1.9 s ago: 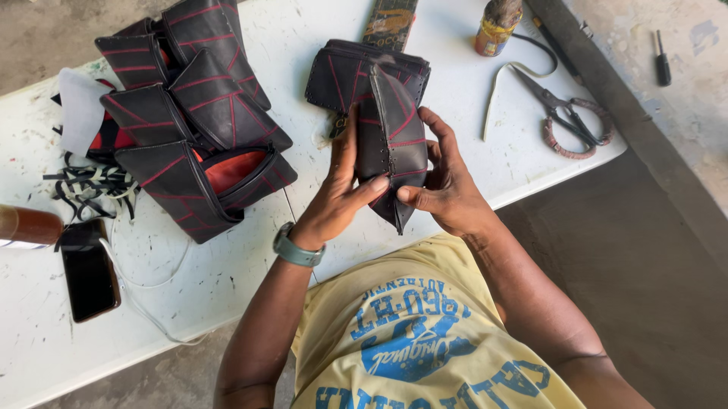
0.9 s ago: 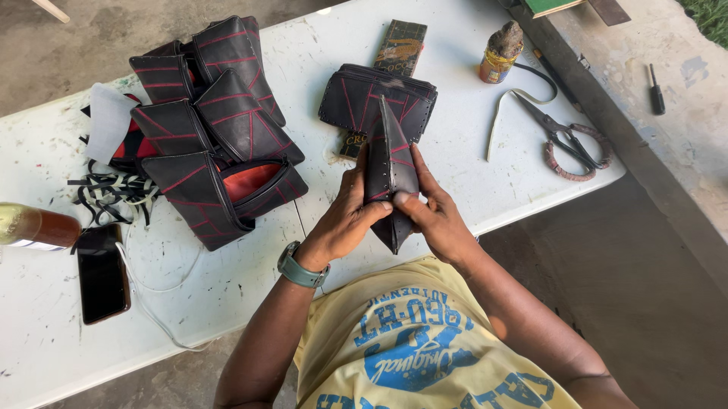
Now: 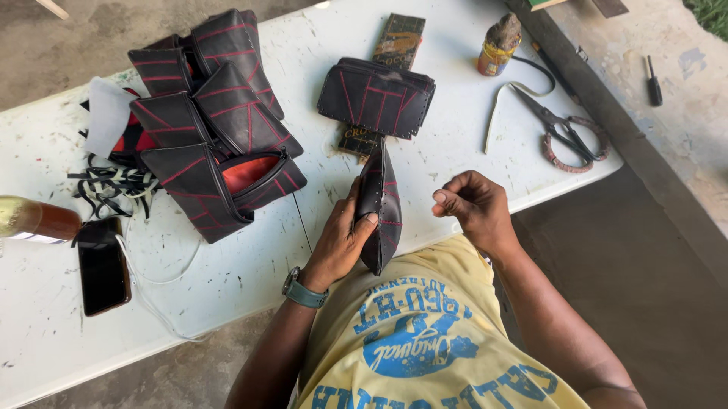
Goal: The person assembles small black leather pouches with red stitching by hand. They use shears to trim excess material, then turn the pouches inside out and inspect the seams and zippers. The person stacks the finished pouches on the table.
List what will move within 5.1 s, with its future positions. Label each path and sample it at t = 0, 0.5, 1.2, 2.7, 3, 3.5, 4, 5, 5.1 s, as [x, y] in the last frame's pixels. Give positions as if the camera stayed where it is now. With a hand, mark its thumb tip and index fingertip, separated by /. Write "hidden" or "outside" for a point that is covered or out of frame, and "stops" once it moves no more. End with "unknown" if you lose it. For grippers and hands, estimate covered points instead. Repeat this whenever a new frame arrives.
black leather pouch with red stitching: [379, 207] [385, 202] [384, 199] [370, 218] [365, 217] [365, 223] [369, 231] stops
left hand: [373, 217]/[355, 177] [383, 213]/[364, 175] [371, 186]/[364, 157] [361, 186]/[358, 151] [352, 180]/[355, 149] [357, 185]/[357, 150] [358, 188]/[357, 176] [357, 181]/[361, 172] [358, 181]/[360, 177]
right hand: [438, 192]/[445, 193] [396, 209]/[400, 194] [398, 189]/[399, 181] [369, 185]/[371, 160] [375, 193]/[369, 164] [371, 186]/[365, 162] [366, 186]/[368, 180] stops

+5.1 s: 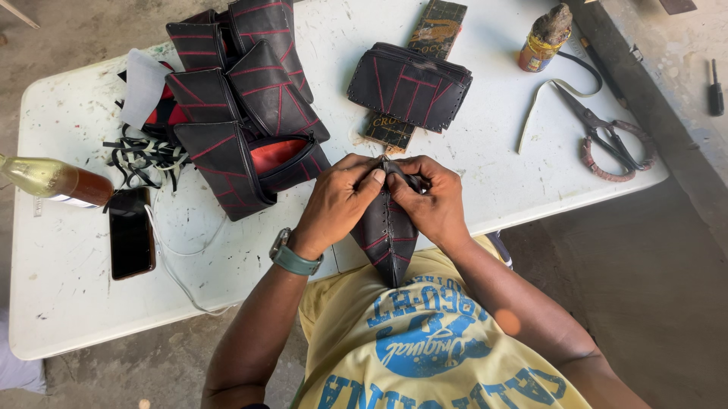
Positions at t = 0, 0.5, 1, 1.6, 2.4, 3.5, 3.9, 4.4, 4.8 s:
black leather pouch with red stitching: [386, 225] [386, 216] [389, 222] [387, 210] [383, 174] [398, 181] [395, 195] stops
left hand: [382, 173]/[384, 169] [376, 173]/[384, 152] [378, 175]/[376, 177] [340, 158]/[355, 153] [373, 189]/[357, 159] [383, 233]/[376, 194] [399, 177]/[398, 166] [404, 175]/[403, 168] [415, 170]/[409, 165]
right hand: [391, 179]/[396, 175] [395, 175]/[394, 165] [394, 179]/[396, 175] [400, 180]/[399, 170] [503, 157]/[500, 185] [426, 189]/[424, 157] [421, 189]/[407, 163] [423, 179]/[414, 164] [427, 175]/[418, 162]

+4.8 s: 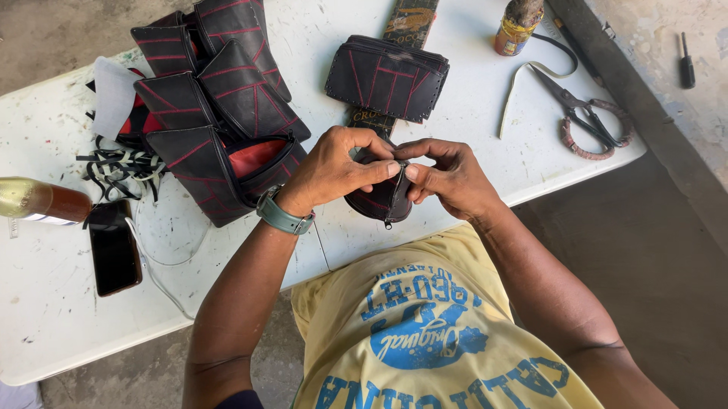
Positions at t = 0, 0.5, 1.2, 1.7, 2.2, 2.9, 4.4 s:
black leather pouch with red stitching: [382, 192] [387, 187] [385, 183] [381, 177] [383, 170] [383, 178] [368, 187]
left hand: [396, 166]/[391, 161] [401, 158]/[397, 162] [392, 162]/[388, 153] [383, 170]/[382, 150] [389, 201]/[376, 136] [362, 202]/[333, 138] [353, 205]/[345, 185]
right hand: [410, 170]/[401, 157] [407, 160]/[410, 161] [401, 164]/[411, 149] [405, 169]/[407, 143] [401, 174]/[401, 144] [396, 197]/[394, 165] [382, 213]/[368, 178]

